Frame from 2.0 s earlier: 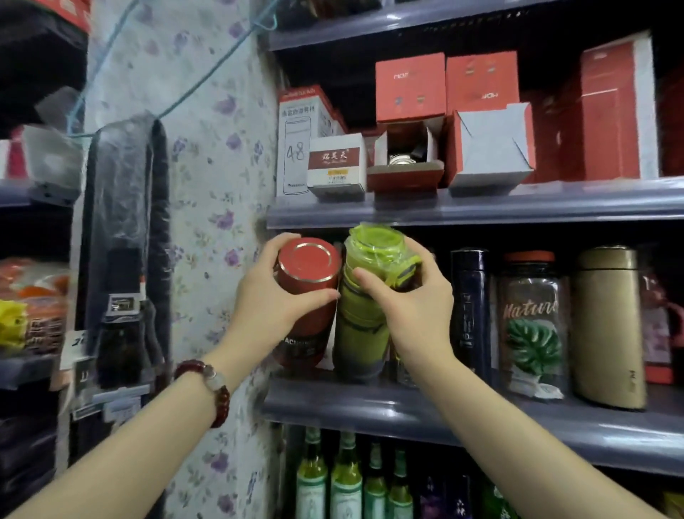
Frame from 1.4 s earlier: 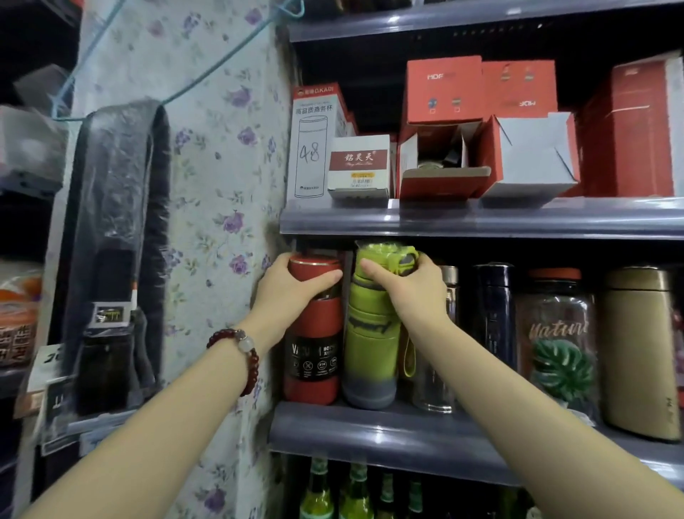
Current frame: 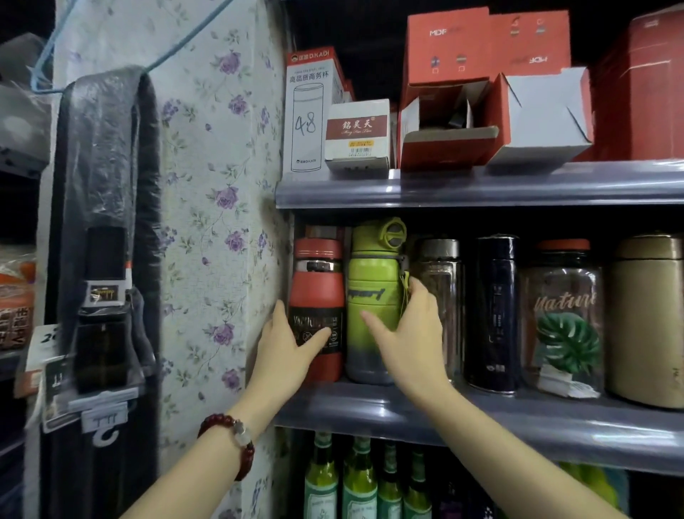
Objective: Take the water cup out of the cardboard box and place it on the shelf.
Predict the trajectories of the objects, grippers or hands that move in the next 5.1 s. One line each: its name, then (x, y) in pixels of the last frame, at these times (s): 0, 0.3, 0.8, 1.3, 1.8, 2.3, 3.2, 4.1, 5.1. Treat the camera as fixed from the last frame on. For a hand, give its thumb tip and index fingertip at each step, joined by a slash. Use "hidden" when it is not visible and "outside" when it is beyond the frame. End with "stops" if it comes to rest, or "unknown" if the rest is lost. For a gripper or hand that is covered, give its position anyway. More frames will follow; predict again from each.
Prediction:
left hand: (332, 326)/(291, 297) (343, 347)/(304, 326) (334, 353)/(303, 321) (339, 351)/(300, 318) (333, 359)/(301, 327) (341, 352)/(293, 323) (464, 338)/(414, 318) (466, 354)/(436, 334) (442, 361)/(417, 331)
right hand: (365, 309)/(412, 271) (346, 335)/(394, 324) (344, 339)/(385, 319) (348, 351)/(375, 319) (346, 356)/(382, 327) (369, 351)/(401, 327) (474, 339)/(515, 338) (489, 342)/(509, 326) (476, 344)/(497, 329)

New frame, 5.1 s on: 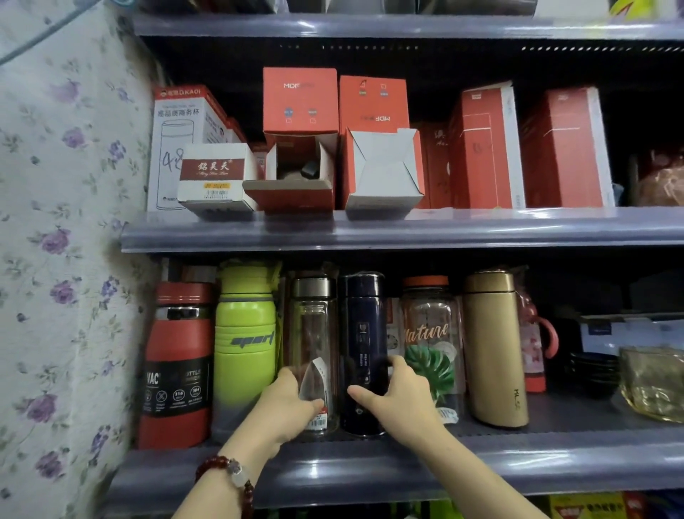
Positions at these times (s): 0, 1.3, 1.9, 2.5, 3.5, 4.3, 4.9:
left hand: (322, 404)/(303, 372) (483, 377)/(408, 333) (468, 388)/(407, 361) (463, 399)/(418, 362) (452, 385)/(411, 356) (454, 382)/(398, 353) (471, 389)/(403, 356)
right hand: (350, 384)/(374, 364) (492, 363)/(523, 328) (497, 392)/(490, 357) (499, 392)/(500, 359) (492, 375)/(481, 354) (488, 373)/(483, 354) (476, 391)/(503, 349)

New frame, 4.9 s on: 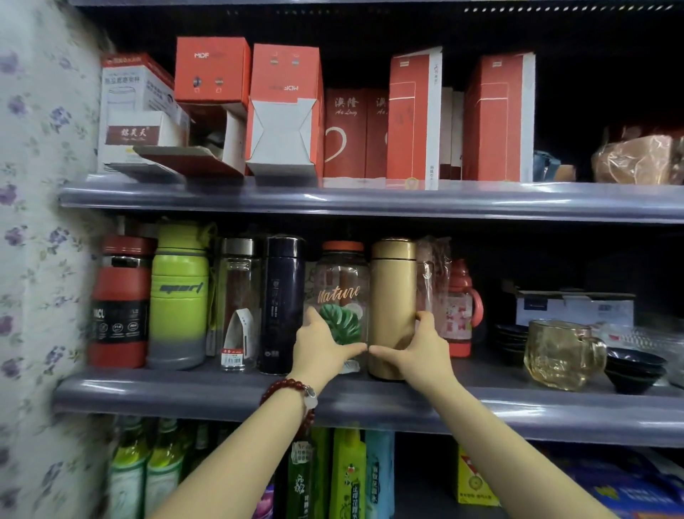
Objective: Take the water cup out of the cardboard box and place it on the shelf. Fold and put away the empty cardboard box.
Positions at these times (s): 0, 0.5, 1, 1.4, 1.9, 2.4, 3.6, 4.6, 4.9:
left hand: (367, 343)/(319, 312) (357, 343)/(316, 311) (306, 339)/(288, 306) (94, 428)/(93, 389) unknown
right hand: (369, 345)/(411, 313) (377, 349)/(413, 314) (359, 352)/(382, 310) (142, 432)/(178, 396) outside unknown

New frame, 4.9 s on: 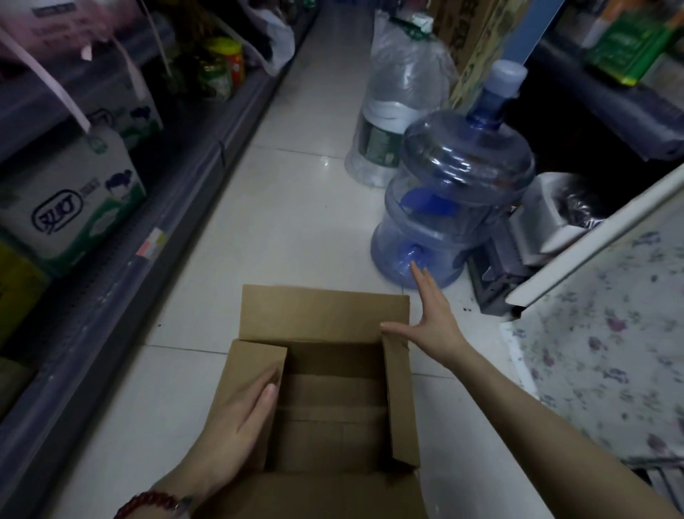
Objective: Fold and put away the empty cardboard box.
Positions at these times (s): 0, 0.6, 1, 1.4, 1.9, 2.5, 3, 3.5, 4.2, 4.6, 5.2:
small plain brown cardboard box: (326, 409) (318, 416) (313, 442) (283, 476) (271, 486) (294, 420) (316, 270) hidden hidden outside outside
left hand: (275, 380)/(280, 357) (275, 381)/(285, 361) (278, 385)/(288, 367) (242, 382)/(256, 381) outside/(289, 417) (277, 381)/(255, 339) (259, 336)/(234, 286) unknown
right hand: (379, 317)/(413, 261) (363, 342)/(420, 286) (377, 373)/(399, 332) (372, 392)/(375, 352) (375, 372)/(375, 346) (364, 387)/(376, 349) (422, 330)/(422, 296) unknown

